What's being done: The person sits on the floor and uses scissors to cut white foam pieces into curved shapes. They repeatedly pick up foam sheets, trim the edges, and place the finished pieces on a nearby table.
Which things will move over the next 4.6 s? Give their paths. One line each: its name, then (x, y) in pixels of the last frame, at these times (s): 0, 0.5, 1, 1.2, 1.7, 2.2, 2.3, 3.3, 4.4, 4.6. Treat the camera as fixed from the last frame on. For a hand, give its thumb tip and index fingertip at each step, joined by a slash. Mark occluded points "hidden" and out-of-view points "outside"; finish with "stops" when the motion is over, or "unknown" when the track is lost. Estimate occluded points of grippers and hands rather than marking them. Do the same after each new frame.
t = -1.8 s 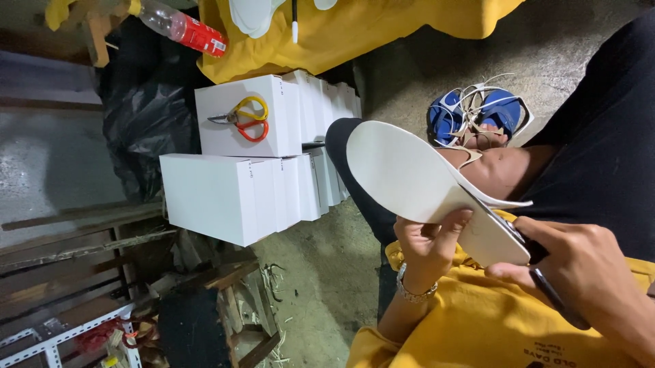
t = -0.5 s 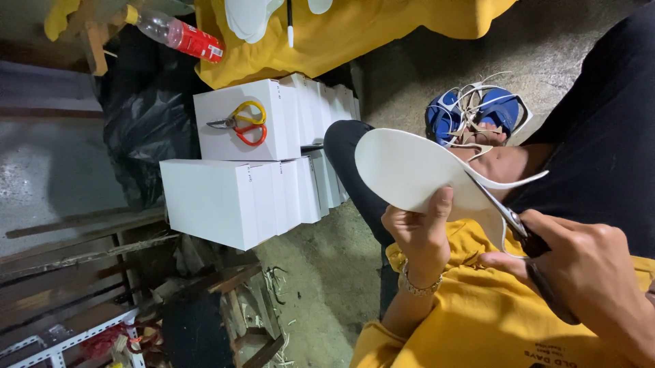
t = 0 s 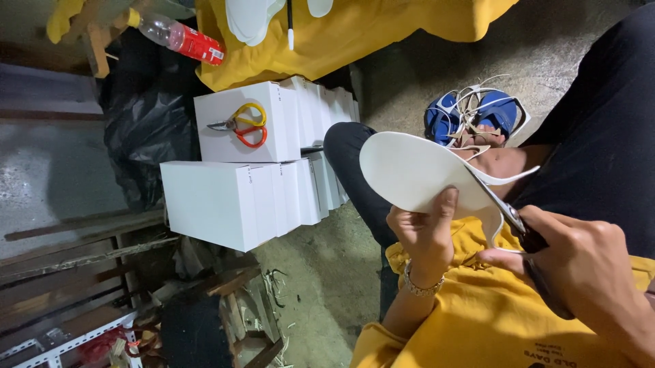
large black-handled scissors: (516, 222) (517, 219) (525, 216) (528, 215) (564, 152) (495, 140) (493, 132) stops
white foam insole: (432, 182) (435, 183) (445, 186) (448, 186) (425, 168) outside outside outside stops
white foam insole: (320, 6) (320, 6) (320, 6) (320, 6) (320, 6) (320, 6) (320, 6) outside outside outside
left hand: (454, 194)/(445, 184) (462, 197)/(457, 185) (466, 201)/(460, 189) (468, 203)/(462, 196) (427, 178)/(430, 174) outside outside (303, 1)/outside outside outside
right hand: (481, 257)/(544, 250) (481, 257)/(537, 242) (483, 253)/(549, 242) (490, 246)/(550, 245) (531, 164)/(554, 191) (477, 146)/(491, 173) (477, 142)/(487, 165) (470, 141)/(483, 161) stops

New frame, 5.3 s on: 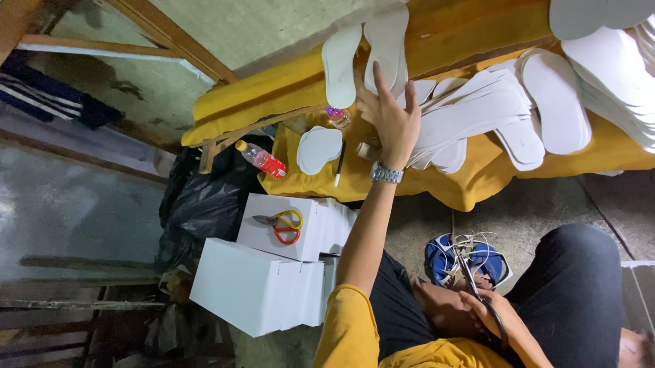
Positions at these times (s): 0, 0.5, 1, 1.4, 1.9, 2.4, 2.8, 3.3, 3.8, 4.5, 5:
large black-handled scissors: (473, 287) (475, 290) (506, 289) (498, 289) (515, 323) (512, 328) (514, 327) (514, 325) (514, 323) (515, 322) (514, 318)
white foam sheet with traced insole outline: (466, 116) (466, 115) (459, 166) (470, 276) (451, 298) (470, 310) (477, 316) (471, 304) (473, 309) (466, 310) (460, 309)
left hand: (413, 84)/(374, 65) (434, 129)/(416, 114) (442, 218)/(435, 204) (464, 313)/(463, 292) (446, 288)/(443, 270) (463, 288)/(455, 291) (466, 292)/(467, 290) (465, 289)/(464, 288) (467, 297)/(469, 290) (465, 303)/(462, 283) (462, 300)/(470, 291)
right hand: (460, 291)/(471, 310) (460, 289)/(471, 314) (484, 279)/(488, 298) (475, 286)/(490, 300) (489, 338)/(492, 327) (483, 339)/(519, 348) (485, 341)/(532, 353) (485, 344)/(534, 351) (484, 348)/(531, 347) (485, 341)/(538, 346) (482, 341)/(536, 342)

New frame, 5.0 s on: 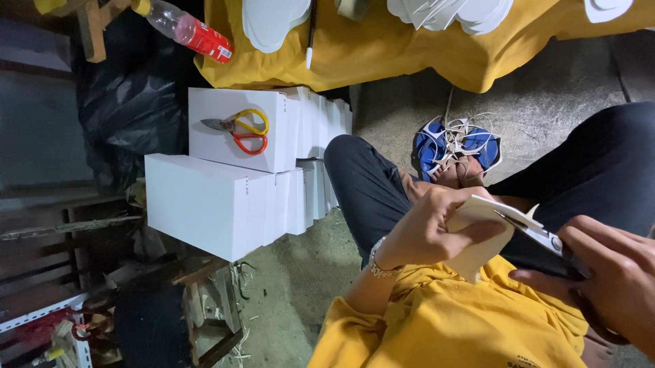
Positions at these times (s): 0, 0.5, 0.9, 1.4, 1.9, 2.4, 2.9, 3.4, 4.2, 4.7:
large black-handled scissors: (555, 243) (553, 242) (567, 231) (564, 244) (571, 247) (568, 249) (560, 247) (555, 242) (543, 241) (543, 239)
white foam sheet with traced insole outline: (483, 233) (477, 236) (451, 246) (445, 235) (442, 230) (435, 218) (431, 215) (422, 202) (430, 198) (437, 198)
left hand: (499, 233)/(509, 219) (499, 244)/(510, 224) (454, 240)/(477, 225) (513, 234)/(511, 221) (497, 230)/(513, 228) (504, 240)/(508, 223) (506, 232)/(500, 229) (470, 228)/(498, 230) (494, 239)/(501, 226) (492, 239)/(473, 210)
right hand: (509, 271)/(580, 270) (513, 270)/(579, 265) (522, 259)/(588, 263) (518, 273)/(582, 272) (520, 275)/(593, 276) (517, 278)/(591, 278) (517, 275)/(577, 270) (513, 277)/(581, 267) (506, 277)/(559, 260) (507, 272)/(550, 256)

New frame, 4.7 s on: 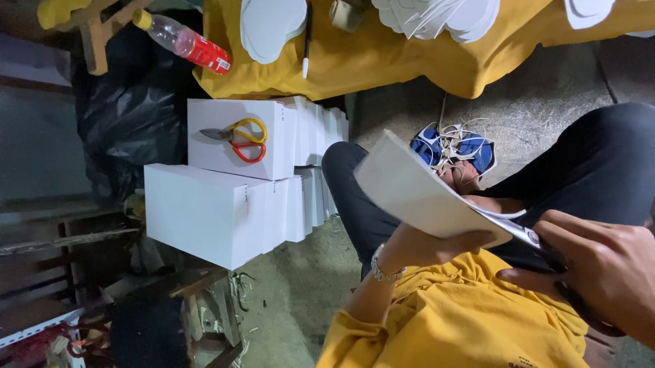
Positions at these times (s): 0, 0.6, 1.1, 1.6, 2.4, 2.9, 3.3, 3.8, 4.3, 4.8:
white foam sheet with traced insole outline: (428, 199) (418, 205) (425, 208) (421, 210) (431, 213) (437, 208) (446, 207) (450, 205) (447, 201) (449, 198)
left hand: (481, 237)/(463, 210) (453, 216)/(417, 188) (457, 218)/(416, 183) (451, 217)/(394, 184) (462, 224)/(412, 182) (471, 221)/(449, 193) (478, 225)/(458, 197) (482, 232)/(455, 190) (459, 210)/(421, 182) (464, 210)/(418, 191)
right hand: (498, 270)/(539, 253) (490, 280)/(534, 250) (493, 277)/(552, 262) (493, 283)/(550, 265) (495, 295)/(557, 273) (498, 293)/(551, 262) (496, 280)/(554, 260) (494, 279)/(551, 260) (492, 274)/(553, 262) (494, 274)/(561, 259)

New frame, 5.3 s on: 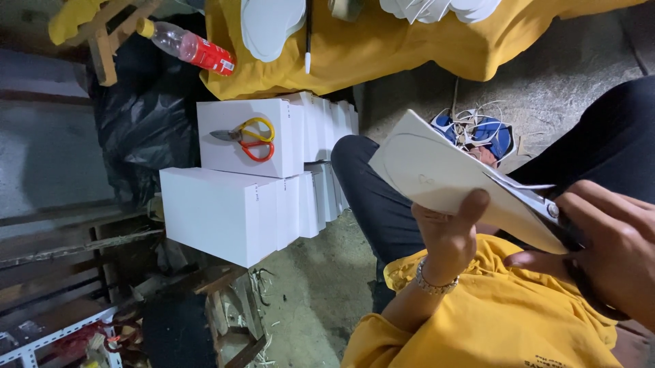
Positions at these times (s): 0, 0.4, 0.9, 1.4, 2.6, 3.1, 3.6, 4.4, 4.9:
large black-handled scissors: (551, 211) (549, 209) (553, 209) (559, 206) (610, 155) (600, 150) (596, 150) (593, 210) (579, 231)
white foam sheet with traced insole outline: (464, 184) (468, 184) (475, 187) (483, 186) (548, 169) (546, 159) (540, 165) (472, 190) (500, 189)
left hand: (487, 203)/(438, 174) (488, 202)/(452, 174) (498, 205)/(477, 171) (501, 210)/(484, 180) unknown
right hand: (507, 260)/(582, 239) (504, 253)/(583, 239) (511, 254)/(588, 238) (516, 256)/(590, 239) (587, 155)/(580, 174) (578, 152)/(572, 168) (575, 152)/(568, 166) (560, 204)/(539, 194) (556, 240)/(571, 260)

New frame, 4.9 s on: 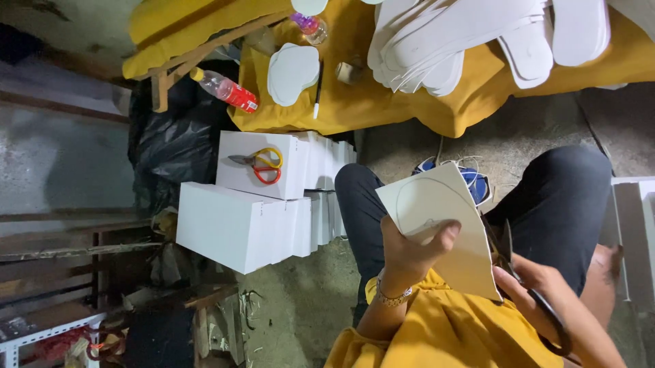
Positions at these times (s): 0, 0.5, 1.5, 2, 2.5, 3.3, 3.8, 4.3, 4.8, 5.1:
large black-handled scissors: (511, 268) (517, 247) (513, 246) (512, 243) (513, 241) (509, 242) (509, 239) (509, 240) (516, 242) (523, 242)
white foam sheet with traced insole outline: (448, 227) (444, 215) (446, 214) (449, 214) (460, 220) (447, 226) (456, 233) (449, 235) (445, 236) (443, 238)
left hand: (432, 226)/(436, 213) (392, 216)/(449, 216) (458, 229)/(414, 196) (458, 226)/(443, 206) (449, 240)/(465, 220) (456, 231)/(440, 205) (464, 237)/(438, 213) (454, 225)/(456, 218) (456, 229)/(459, 225) (457, 238)/(454, 229)
right hand: (494, 273)/(506, 291) (490, 276)/(504, 259) (484, 270)/(533, 275) (481, 271)/(537, 274) (479, 270)/(539, 274) (475, 271)/(538, 275) (475, 268)/(538, 272) (478, 269)/(544, 273) (488, 279)/(539, 264) (497, 281)/(547, 261)

